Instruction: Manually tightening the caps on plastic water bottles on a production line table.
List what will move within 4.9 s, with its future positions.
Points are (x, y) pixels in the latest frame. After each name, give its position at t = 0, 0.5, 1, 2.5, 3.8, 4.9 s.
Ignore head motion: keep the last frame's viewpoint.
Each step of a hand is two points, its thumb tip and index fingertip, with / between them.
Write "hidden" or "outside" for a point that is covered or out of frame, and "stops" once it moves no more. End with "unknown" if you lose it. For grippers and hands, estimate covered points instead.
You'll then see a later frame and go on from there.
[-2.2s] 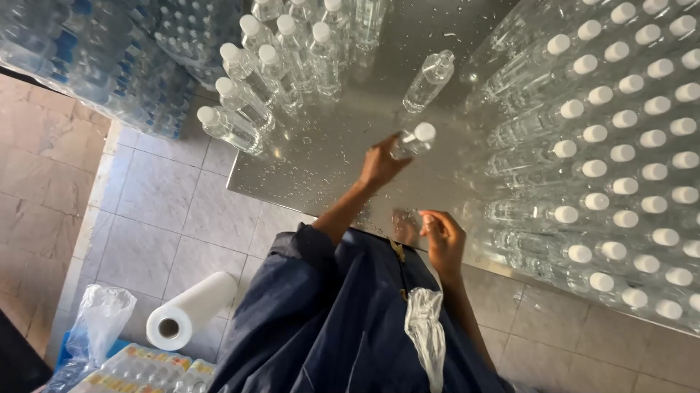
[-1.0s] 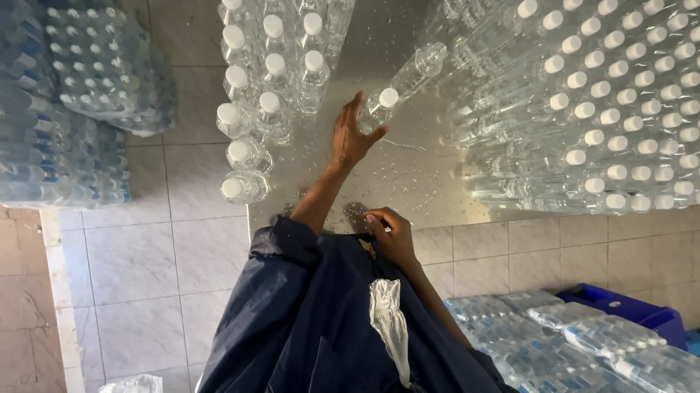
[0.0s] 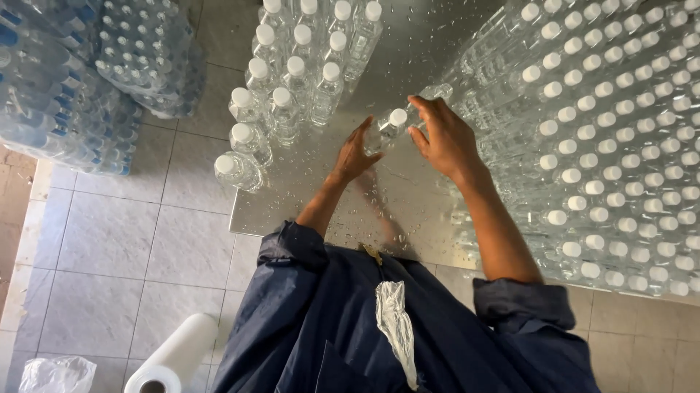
clear water bottle with white cap: (386, 131) (413, 173) (436, 242) (418, 199) (362, 79) (358, 75)
left hand: (384, 155)/(373, 113) (384, 193)/(384, 159) (364, 234)/(400, 181) (360, 188)/(382, 148) (435, 156)/(433, 133) (420, 175)/(413, 150)
right hand: (413, 127)/(413, 98) (452, 184)/(457, 156) (505, 238)/(497, 247) (474, 209)/(474, 207) (356, 61)/(368, 50) (448, 171)/(463, 142)

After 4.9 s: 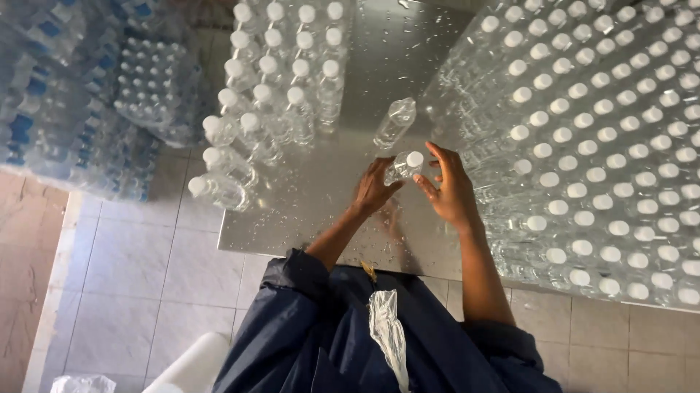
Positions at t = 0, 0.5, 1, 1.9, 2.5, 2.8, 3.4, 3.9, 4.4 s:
upside-down clear water bottle: (395, 123) (395, 123) (395, 123) (420, 130) (403, 172) (410, 186) (386, 199) (392, 193) (395, 190)
clear water bottle with white cap: (402, 168) (393, 164) (394, 167) (379, 158) (372, 167) (364, 164) (372, 172) (378, 167) (378, 171)
left hand: (403, 183)/(394, 158) (391, 188)/(385, 154) (391, 188)/(387, 156) (388, 162)/(392, 145) (379, 164)/(384, 150) (389, 163)/(371, 147) (394, 171)/(379, 154) (393, 170)/(389, 155) (390, 172)/(397, 154)
right hand: (418, 175)/(429, 146) (411, 164)/(403, 147) (416, 163)/(405, 145) (403, 150)/(412, 144) (381, 173)/(411, 166) (388, 186)/(417, 178) (365, 201)/(393, 185) (373, 196)/(398, 185) (376, 191)/(402, 184)

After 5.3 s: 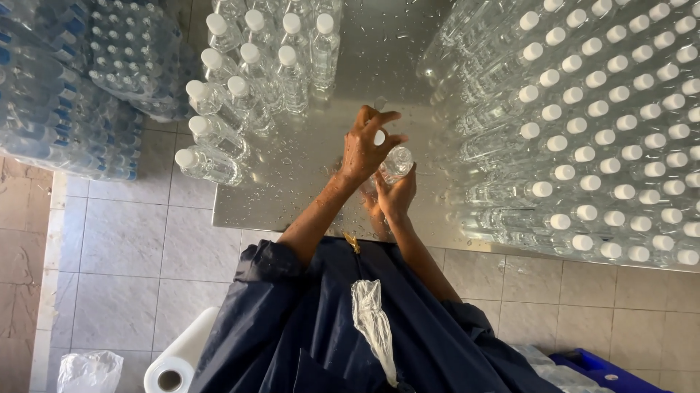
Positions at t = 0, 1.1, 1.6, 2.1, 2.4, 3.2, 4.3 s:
upside-down clear water bottle: (396, 165) (418, 197) (412, 196) (412, 195) (433, 180) (434, 127) (434, 127)
clear water bottle with white cap: (375, 142) (380, 152) (382, 153) (376, 152) (375, 144) (387, 150) (377, 155)
left hand: (405, 136)/(398, 113) (334, 158)/(331, 149) (323, 156)/(329, 157) (320, 154)/(328, 153) (371, 144)/(363, 126) (399, 158)/(390, 121) (377, 172)/(376, 142)
right hand: (378, 170)/(403, 159) (398, 200)/(425, 189) (390, 198)/(420, 187) (391, 201)/(422, 181) (412, 190)/(435, 171) (415, 141)/(439, 140) (377, 153)/(389, 136)

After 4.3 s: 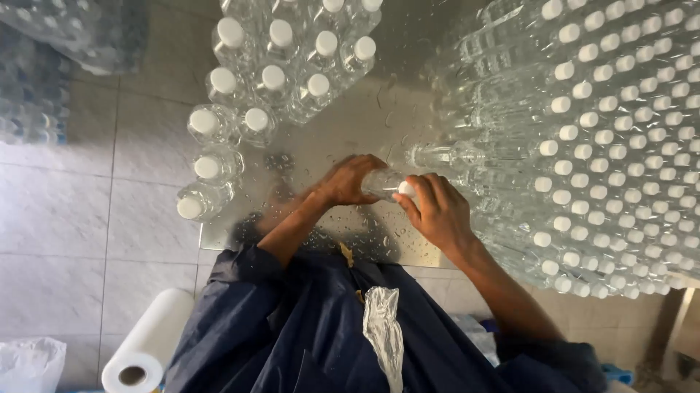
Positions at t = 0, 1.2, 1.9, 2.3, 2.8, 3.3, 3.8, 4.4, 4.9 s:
clear water bottle with white cap: (386, 183) (474, 284) (464, 231) (423, 267) (324, 173) (346, 103) (341, 94) stops
clear water bottle with white cap: hidden hidden hidden hidden hidden hidden hidden (453, 192) (367, 146)
left hand: (381, 196)/(384, 164) (370, 260)/(411, 228) (415, 292)/(416, 256) (378, 200)/(399, 216) (309, 172)/(308, 154) (348, 137)/(344, 113) (418, 200)/(424, 199) (449, 204)/(446, 186) (378, 165)/(358, 143)
right hand: (396, 195)/(409, 177) (568, 287)/(581, 294) (517, 180)/(532, 192) (465, 290)/(477, 286) (341, 145)/(356, 151) (352, 111)/(356, 89) (427, 238)/(428, 230) (444, 250)/(439, 245) (412, 238)/(404, 233)

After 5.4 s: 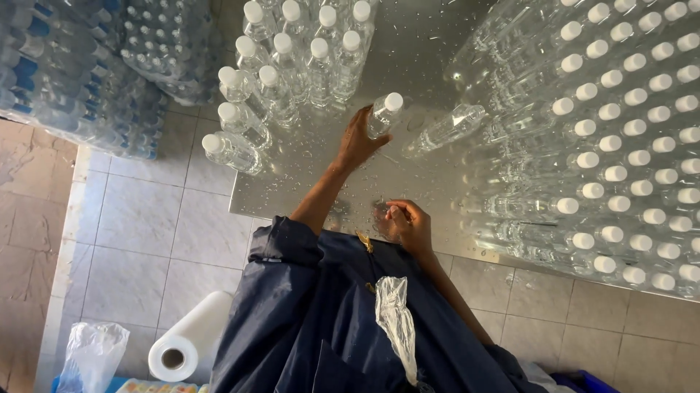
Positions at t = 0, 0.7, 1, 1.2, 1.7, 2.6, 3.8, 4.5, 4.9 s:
clear water bottle with white cap: (382, 117) (389, 117) (384, 128) (393, 138) (414, 167) (451, 161) (452, 197) (396, 179) (331, 126)
left hand: (391, 137)/(375, 103) (390, 147)/(379, 98) (387, 154)/(386, 118) (391, 160)/(383, 129) (363, 137)/(393, 141) (359, 156)/(402, 135) (399, 202)/(408, 193) (339, 151)/(367, 163) (316, 145)/(312, 134)
right hand: (393, 207)/(388, 204) (403, 152)/(410, 137) (402, 117)/(405, 107) (400, 124)/(434, 144) (450, 175)/(481, 189) (550, 140)/(557, 182) (496, 175)/(489, 182) (445, 179)/(458, 196) (336, 110)/(363, 122)

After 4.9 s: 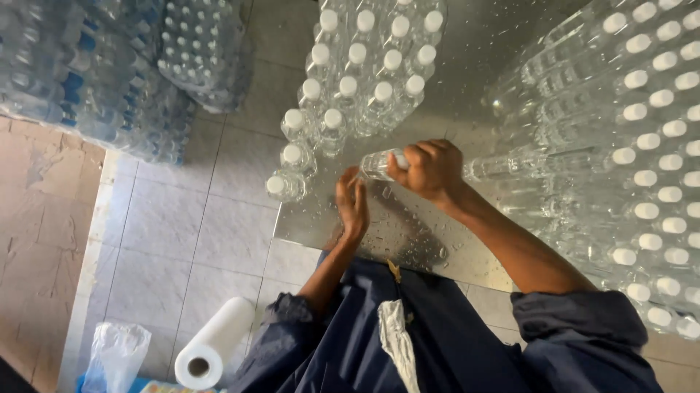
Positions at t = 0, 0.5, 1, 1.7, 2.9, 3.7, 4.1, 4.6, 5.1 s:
clear water bottle with white cap: (381, 166) (355, 139) stops
clear water bottle with white cap: hidden hidden hidden (455, 202) (422, 169) (474, 250) (490, 230) (522, 232) (508, 239)
left hand: (360, 179)/(355, 167) (361, 169)/(349, 155) (480, 236)/(488, 217) (456, 212)/(452, 192) (424, 185)/(415, 154) (414, 240)/(434, 175) (421, 227)/(432, 212) (435, 229)/(463, 205) (425, 200)/(448, 202)
right hand: (390, 154)/(415, 165) (363, 151)/(377, 127) (498, 271)/(498, 268) (502, 259)/(496, 253) (450, 169)/(443, 152) (507, 288)/(546, 282) (593, 216)/(604, 260) (597, 233)/(603, 226) (591, 257)/(587, 245)

